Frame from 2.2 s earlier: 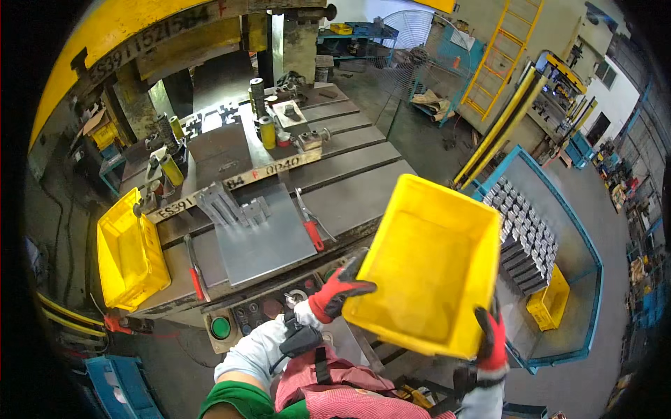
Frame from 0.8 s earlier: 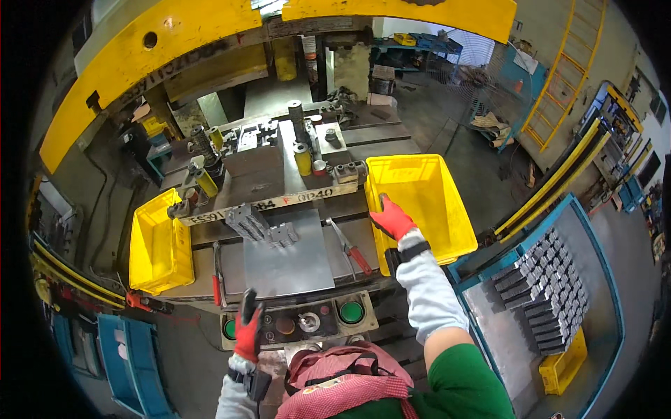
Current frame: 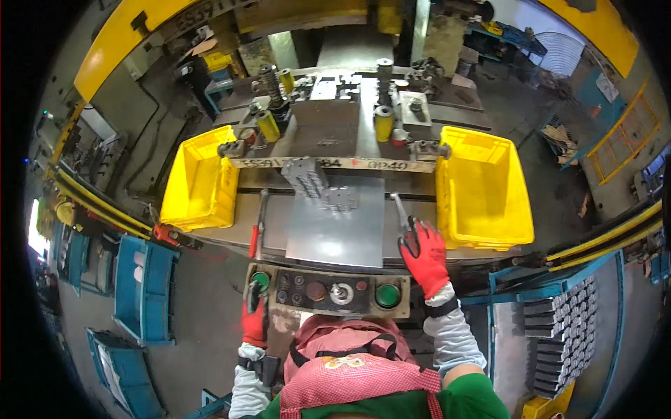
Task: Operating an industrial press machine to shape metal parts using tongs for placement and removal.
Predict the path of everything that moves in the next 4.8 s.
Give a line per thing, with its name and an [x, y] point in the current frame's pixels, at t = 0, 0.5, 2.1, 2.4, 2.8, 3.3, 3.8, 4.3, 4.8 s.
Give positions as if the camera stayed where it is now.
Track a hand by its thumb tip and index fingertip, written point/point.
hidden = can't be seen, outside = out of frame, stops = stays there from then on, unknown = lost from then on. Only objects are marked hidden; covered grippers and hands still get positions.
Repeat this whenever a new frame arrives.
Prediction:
red-handled metal tongs: [404, 220] [439, 255] [395, 247] [382, 231] [391, 155] [357, 114] [485, 206] [450, 298] [434, 293]
red-handled metal tongs: [259, 225] [259, 225] [249, 259] [242, 242] [264, 247] [261, 246] [263, 245] [216, 279] [253, 274]
flat metal blank: [341, 196] [341, 196] [341, 196] [343, 198] [358, 110] [336, 88] stops
left hand: [264, 300]/[258, 290] [270, 264]/[255, 241] [259, 274]/[263, 270] [257, 269]/[258, 263] [269, 268]/[266, 269] [270, 268]/[266, 269] [267, 269]/[271, 269] [238, 287]/[238, 288] [268, 284]/[255, 286]
right hand: [401, 248]/[418, 221] [415, 265]/[421, 260] [365, 272]/[370, 259] [356, 254]/[366, 235] [353, 176]/[359, 165] [333, 119]/[336, 117] [435, 226]/[445, 215] [427, 305]/[443, 308] [404, 300]/[430, 299]

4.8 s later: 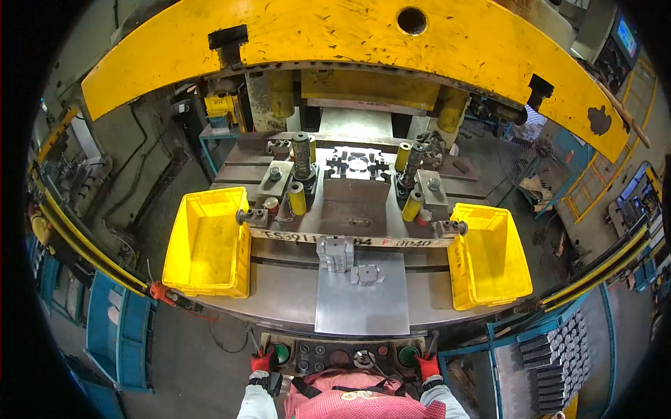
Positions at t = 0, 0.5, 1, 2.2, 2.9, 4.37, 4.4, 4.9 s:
red-handled metal tongs: [431, 346] [429, 347] [431, 346] [382, 174] [496, 280] [394, 255] [389, 254] [392, 266]
red-handled metal tongs: [255, 343] [249, 344] [249, 341] [339, 172] [200, 269] [261, 312] [259, 313] [265, 318]
flat metal blank: [366, 273] [366, 273] [366, 273] [366, 273] [366, 273] [366, 273] [366, 273] [371, 236]
left hand: [273, 353]/[256, 354] [274, 354]/[251, 353] [275, 354]/[253, 351] [329, 190]/[327, 196] [211, 294]/[208, 292] [276, 340]/[260, 328] [273, 342]/[258, 331] [275, 346]/[265, 342]
right hand: [412, 356]/[434, 352] [410, 357]/[434, 352] [410, 358]/[430, 353] [381, 203]/[387, 188] [480, 305]/[494, 291] [393, 290]/[397, 269] stops

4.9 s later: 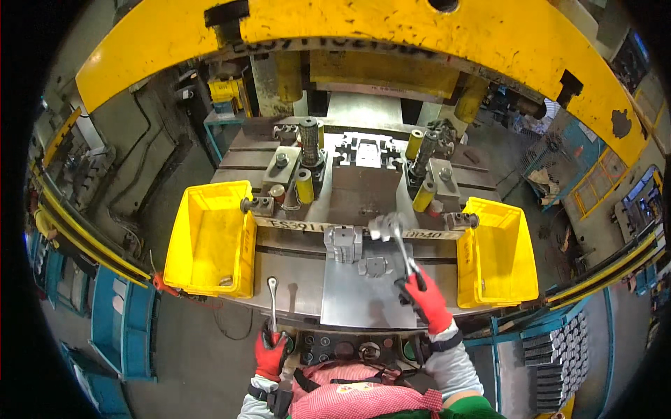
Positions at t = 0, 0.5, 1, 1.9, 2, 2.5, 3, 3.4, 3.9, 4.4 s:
red-handled metal tongs: [406, 259] [373, 169] [386, 160] [481, 234] [511, 297] [434, 337] [433, 338] [432, 337] [443, 338] [436, 188]
red-handled metal tongs: [274, 308] [268, 318] [268, 320] [237, 346] [234, 346] [260, 327] [255, 326] [253, 326] [250, 336] [311, 180]
flat metal blank: [386, 226] [367, 150] stops
left hand: [283, 337]/[273, 332] [280, 347]/[267, 340] [279, 350]/[262, 338] [261, 364]/[251, 360] [257, 361]/[252, 362] [279, 340]/[256, 337] [280, 340]/[252, 334] [279, 341]/[251, 335] [257, 343]/[253, 346] [305, 217]/[298, 207]
right hand: [404, 285]/[409, 265] [364, 189]/[375, 180] [388, 176]/[388, 172] [460, 263]/[472, 251] [483, 307]/[496, 303] [419, 349]/[436, 345] [416, 350]/[432, 346] [415, 350]/[431, 345] [430, 349]/[435, 347] [435, 228]/[444, 209]

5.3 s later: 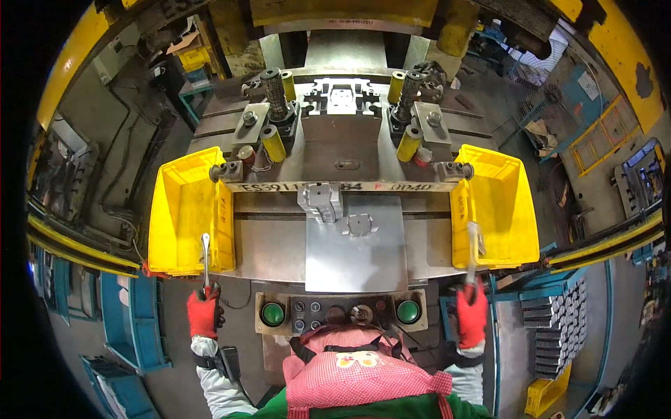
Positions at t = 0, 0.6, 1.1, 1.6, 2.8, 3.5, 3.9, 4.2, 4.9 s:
red-handled metal tongs: [473, 257] [391, 160] [349, 112] [500, 292] [429, 296] [472, 192] [364, 103] [501, 210] [382, 240]
red-handled metal tongs: [207, 264] [207, 268] [215, 292] [248, 305] [248, 294] [202, 199] [325, 108] [223, 183] [199, 265]
flat metal blank: [359, 224] [375, 126] [346, 101] [341, 99] [341, 99] [341, 99] [344, 96] hidden hidden
left hand: [213, 285]/[210, 293] [229, 294]/[228, 291] [240, 316]/[228, 310] [263, 314]/[254, 317] [267, 305]/[252, 306] [216, 237]/[204, 222] [326, 131]/[315, 131] [237, 223]/[229, 220] [216, 290]/[216, 292]
right hand: [457, 293]/[472, 277] [391, 201]/[397, 179] [354, 134]/[360, 126] [476, 298]/[490, 297] [413, 308]/[428, 306] [461, 213]/[470, 199] [366, 129]/[374, 119] [479, 245]/[495, 227] [388, 265]/[392, 248]

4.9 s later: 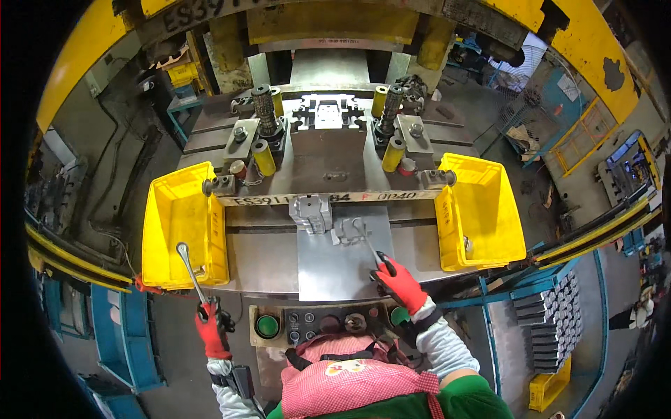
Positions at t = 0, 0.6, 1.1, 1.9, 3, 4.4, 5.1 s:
red-handled metal tongs: [372, 249] [340, 124] [511, 252] hidden hidden [374, 259] [338, 125]
red-handled metal tongs: [194, 278] [202, 290] [224, 329] hidden [204, 339] [195, 271] [214, 280]
flat metal blank: [349, 229] [328, 113] [331, 111] [331, 111] [331, 111] hidden hidden
flat metal blank: hidden [349, 234] [349, 234] [349, 234] [349, 234] [349, 235] [326, 113]
left hand: [212, 302]/[211, 305] [227, 316]/[214, 306] [240, 339]/[241, 343] [269, 303]/[254, 299] [224, 337]/[227, 336] [209, 296]/[206, 303] [231, 313]/[224, 310]
right hand: [380, 273]/[382, 256] [335, 143]/[345, 138] [475, 264]/[479, 261] [402, 317]/[419, 316] [448, 314]/[447, 315] [389, 289]/[395, 267] [339, 146]/[346, 141]

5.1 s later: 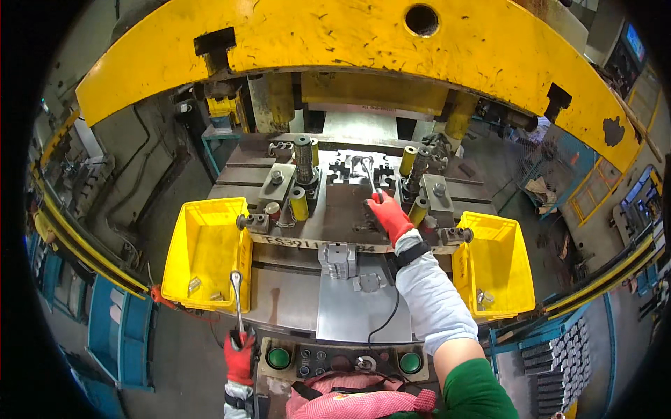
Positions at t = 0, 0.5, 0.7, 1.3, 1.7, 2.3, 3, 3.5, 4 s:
red-handled metal tongs: [372, 181] [465, 229] [512, 341] [435, 351] [435, 352] [437, 351] [382, 178] [506, 290] [388, 298]
red-handled metal tongs: [239, 306] [213, 338] [236, 354] [255, 341] [257, 340] [254, 343] [352, 177] [230, 253] [212, 289]
left hand: [250, 338]/[244, 334] [237, 357]/[224, 353] [253, 363]/[248, 365] [277, 353]/[260, 351] [272, 354]/[257, 352] [265, 356]/[258, 357] [355, 201]/[340, 203] [238, 294]/[228, 288] [223, 320]/[227, 317]
right hand: [371, 201]/[378, 196] [450, 262]/[459, 250] [491, 344]/[503, 345] [416, 364]/[434, 362] [414, 362]/[430, 361] [422, 364]/[432, 363] [387, 202]/[396, 190] [486, 316]/[500, 302] [396, 322]/[400, 303]

